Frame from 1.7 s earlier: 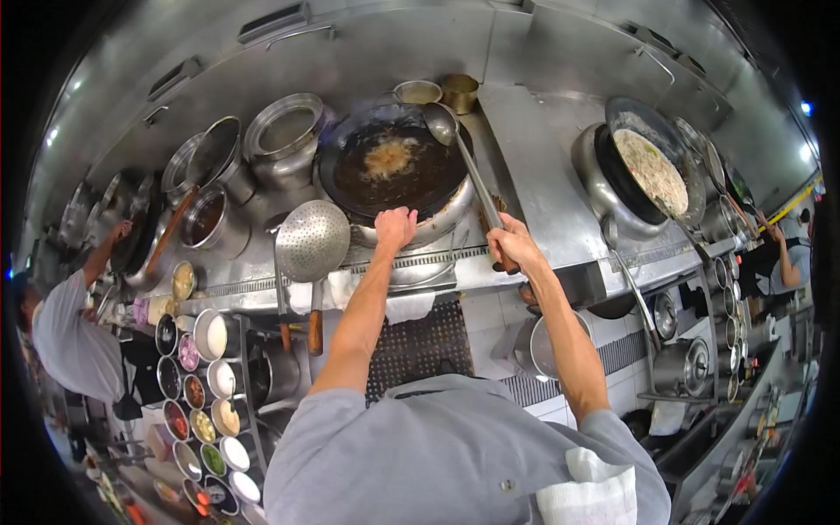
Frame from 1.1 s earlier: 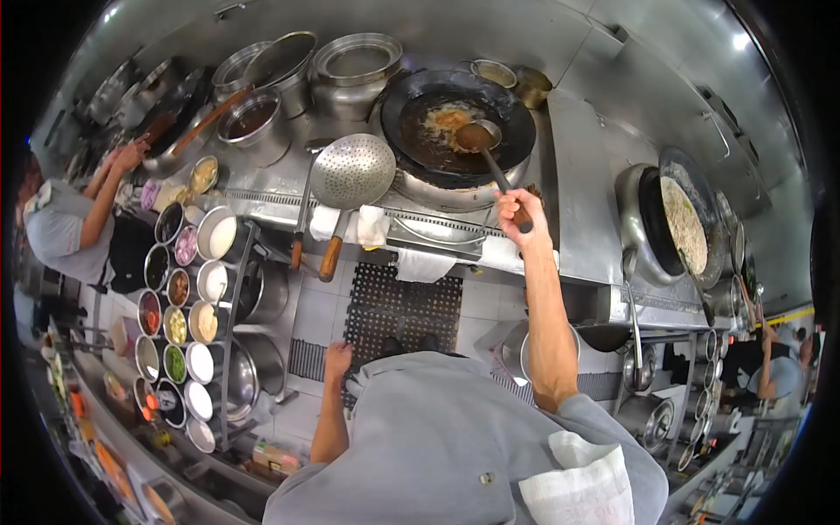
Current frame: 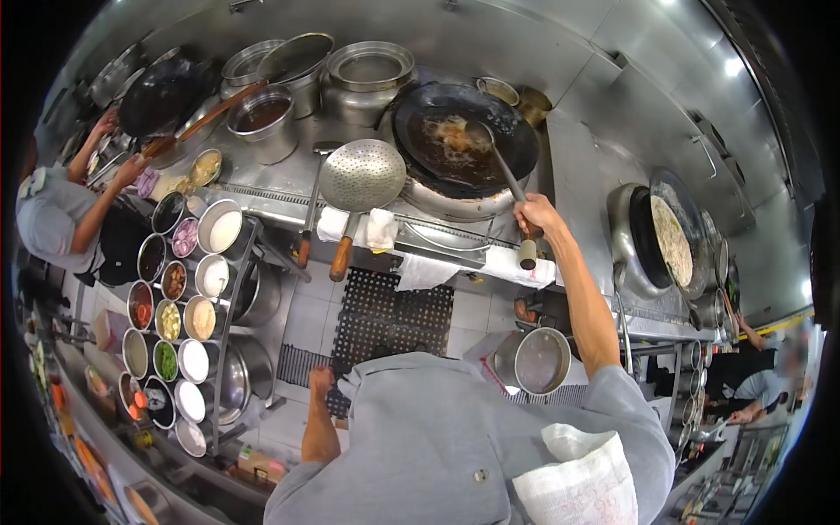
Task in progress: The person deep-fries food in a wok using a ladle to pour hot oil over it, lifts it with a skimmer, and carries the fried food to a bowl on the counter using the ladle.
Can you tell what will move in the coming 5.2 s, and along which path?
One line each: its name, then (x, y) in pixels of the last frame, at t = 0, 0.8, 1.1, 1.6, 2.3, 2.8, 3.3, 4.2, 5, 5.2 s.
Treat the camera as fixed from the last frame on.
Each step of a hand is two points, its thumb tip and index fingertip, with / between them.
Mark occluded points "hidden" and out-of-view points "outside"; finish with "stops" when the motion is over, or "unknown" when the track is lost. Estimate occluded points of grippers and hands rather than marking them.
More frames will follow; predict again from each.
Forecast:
long-handled metal ladle: (503, 165) (502, 176) (502, 167) (515, 156) (505, 178) (511, 178) (517, 177) (505, 152) (551, 167) (539, 258)
left hand: (335, 352)/(338, 358) (336, 361)/(341, 363) (341, 354)/(345, 359) (343, 353)/(344, 351) (335, 344)/(341, 343) (334, 347)/(341, 347) (328, 344)/(336, 346) (328, 340)/(335, 341) (350, 349)/(356, 350) (330, 403)/(328, 405)
right hand: (513, 203)/(514, 204) (515, 187)/(508, 189) (518, 183)/(513, 185) (529, 197)/(529, 196) (521, 194)/(517, 195) (527, 217)/(526, 217) (521, 209)/(522, 208) (511, 175)/(516, 182) (558, 227)/(564, 212) (532, 259)/(538, 253)

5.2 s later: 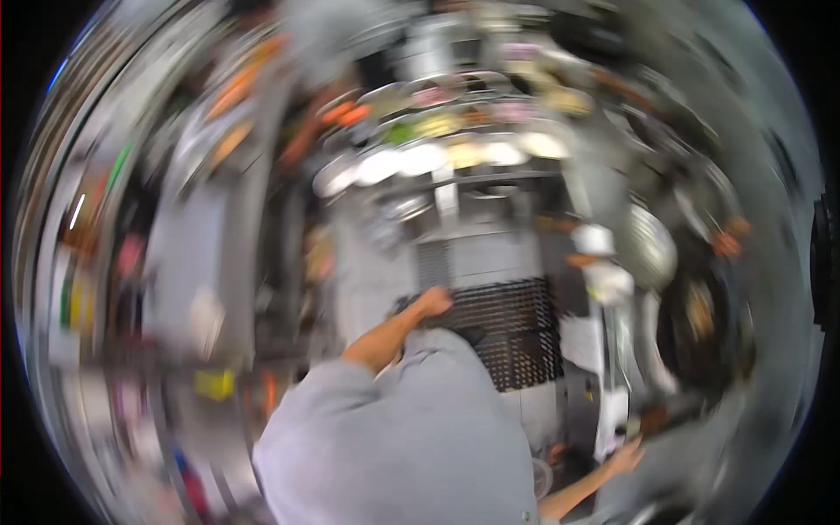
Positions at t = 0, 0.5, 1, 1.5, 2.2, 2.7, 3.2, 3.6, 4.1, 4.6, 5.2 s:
long-handled metal ladle: (669, 420) (669, 420) (669, 420) (669, 420) (669, 420) (669, 420) (669, 420) (669, 420) (657, 471) (708, 460) (711, 388)
left hand: (464, 300)/(457, 299) (372, 353)/(366, 349) (430, 287)/(430, 290) (439, 357)/(438, 357) (421, 336)/(422, 338) (431, 330)/(434, 336) (427, 329)/(429, 335) (441, 331)/(443, 335) (473, 321)/(476, 322) (498, 320)/(493, 325) (514, 297)/(516, 301)
right hand: (649, 425)/(651, 429) (604, 434)/(623, 437) (418, 439)/(418, 445) (428, 435)/(424, 430) (420, 433)/(413, 429) (429, 430)/(427, 427) (428, 433)/(424, 428) (453, 444)/(451, 439) (602, 455)/(610, 470) (638, 454)/(641, 452) (678, 388)/(675, 391)

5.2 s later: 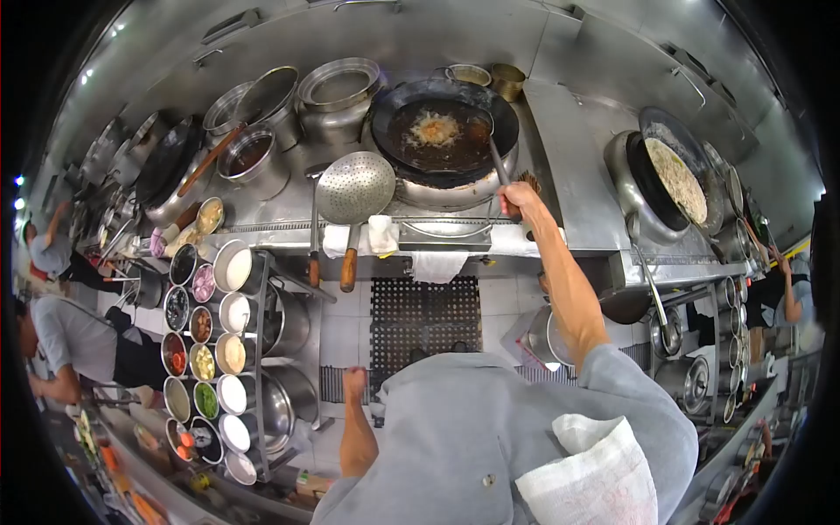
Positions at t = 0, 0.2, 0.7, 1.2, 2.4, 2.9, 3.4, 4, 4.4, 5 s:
long-handled metal ladle: (497, 163) (487, 167) (479, 129) (498, 144) (481, 119) (482, 120) (486, 157) (485, 130) (479, 122) (486, 164)
left hand: (364, 354)/(369, 352) (381, 384)/(380, 384) (365, 364)/(372, 362) (370, 369)/(376, 369) (363, 368)/(365, 371) (366, 368)/(368, 371) (364, 368)/(369, 369) (364, 369)/(365, 369) (363, 366)/(365, 369) (352, 364)/(357, 365)
right hand: (496, 184)/(498, 189) (492, 173)/(491, 179) (477, 145)/(482, 149) (498, 174)/(499, 177) (476, 128)/(481, 131) (480, 146)/(484, 149) (482, 173)/(485, 176) (482, 137)/(487, 141) (472, 135)/(477, 140) (480, 178)/(480, 182)

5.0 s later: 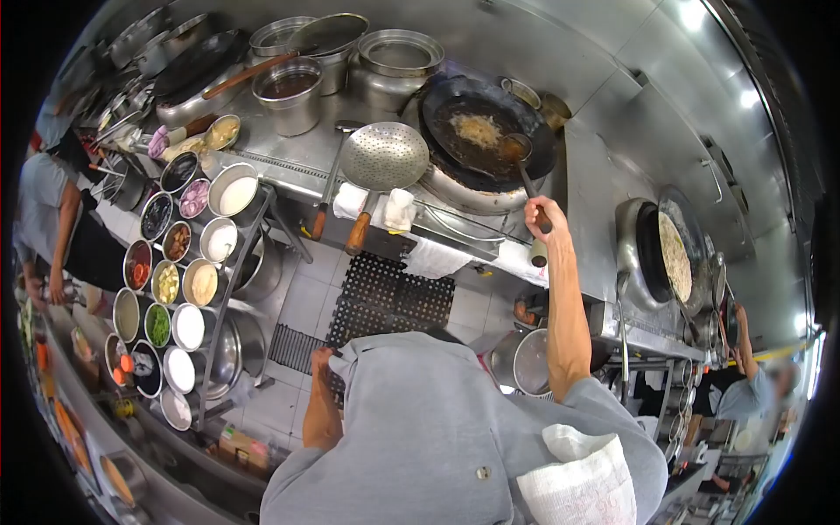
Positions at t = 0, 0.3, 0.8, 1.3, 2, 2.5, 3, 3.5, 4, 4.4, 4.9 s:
long-handled metal ladle: (526, 181) (523, 166) (511, 140) (506, 139) (534, 198) (526, 196) (522, 184) (535, 177) (539, 155) (535, 141) (537, 161)
golden piece of fried food: (475, 130) (475, 130) (475, 130) (475, 130) (481, 154) (482, 142) (490, 125) stops
left hand: (338, 332)/(341, 334) (319, 314)/(323, 317) (312, 333)/(318, 340) (306, 329)/(313, 332) (332, 325)/(340, 328) (336, 333)/(343, 338) (333, 335)/(341, 336) (348, 331)/(354, 332) (369, 324)/(373, 326) stops
right hand: (528, 192)/(527, 195) (534, 178)/(525, 179) (509, 154)/(513, 161) (523, 162)/(523, 155) (559, 257)/(561, 231) (550, 243)/(549, 215) (534, 225)/(536, 205) (530, 196)/(530, 200) (541, 170)/(542, 174) (534, 165)/(536, 166) (542, 193)/(539, 190)

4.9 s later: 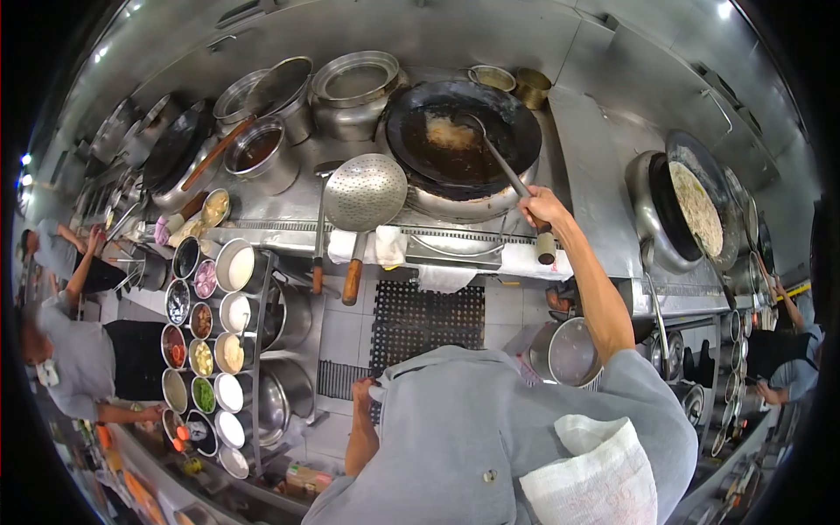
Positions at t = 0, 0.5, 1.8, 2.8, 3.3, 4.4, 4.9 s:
long-handled metal ladle: (503, 164) (509, 163) (511, 176) (522, 160) (507, 170) (518, 177) (515, 150)
left hand: (374, 364)/(379, 362) (373, 357)/(379, 359) (367, 370)/(372, 371) (368, 366)/(376, 366) (367, 365)/(376, 364) (385, 373)/(388, 371) (398, 380)/(396, 380)
right hand: (517, 198)/(515, 194) (541, 211)/(534, 193) (511, 188)/(513, 192) (522, 194)/(520, 191) (518, 189)/(515, 190) (526, 187)/(524, 190) (526, 178)/(527, 179)

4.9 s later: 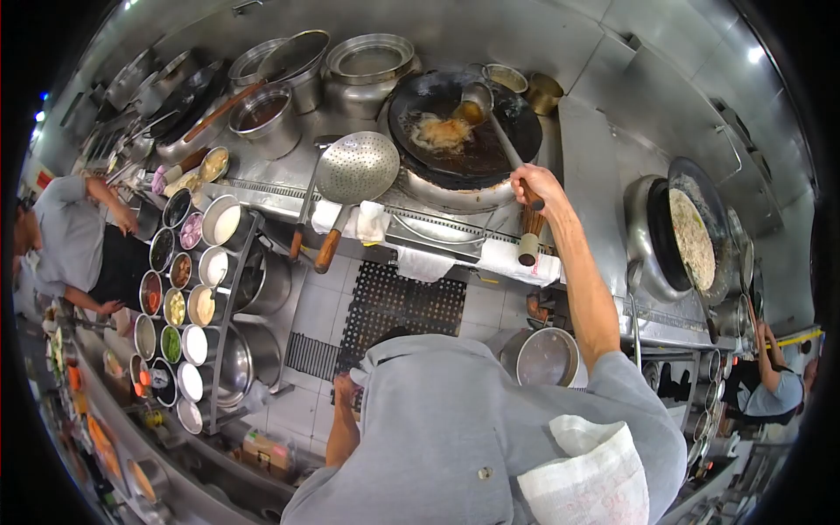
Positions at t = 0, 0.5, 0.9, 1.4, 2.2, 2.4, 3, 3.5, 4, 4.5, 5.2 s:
long-handled metal ladle: (504, 139) (468, 143) (480, 143) (516, 176) (503, 163) (484, 165) (474, 126) (465, 127) (458, 144) (453, 173) (464, 138)
golden piece of fried food: (445, 133) (445, 133) (445, 133) (445, 133) (445, 133) (445, 133) (445, 133) (445, 133) (445, 133) (430, 128) (427, 119)
left hand: (356, 355)/(355, 356) (326, 324)/(333, 322) (325, 327)/(330, 330) (330, 311)/(337, 313) (326, 334)/(329, 334) (321, 327)/(329, 328) (319, 331)/(322, 330) (321, 325)/(328, 327) (320, 327)/(326, 328) (332, 329)/(339, 330) (327, 326)/(333, 324)
right hand: (511, 168)/(512, 170) (516, 177)/(499, 146) (516, 187)/(508, 154) (549, 228)/(545, 199) (500, 194)/(498, 197) (493, 177)/(486, 180) (477, 149)/(480, 152) (481, 163)/(483, 159) (482, 188)/(484, 169) (482, 223)/(482, 200) (491, 177)/(490, 156)

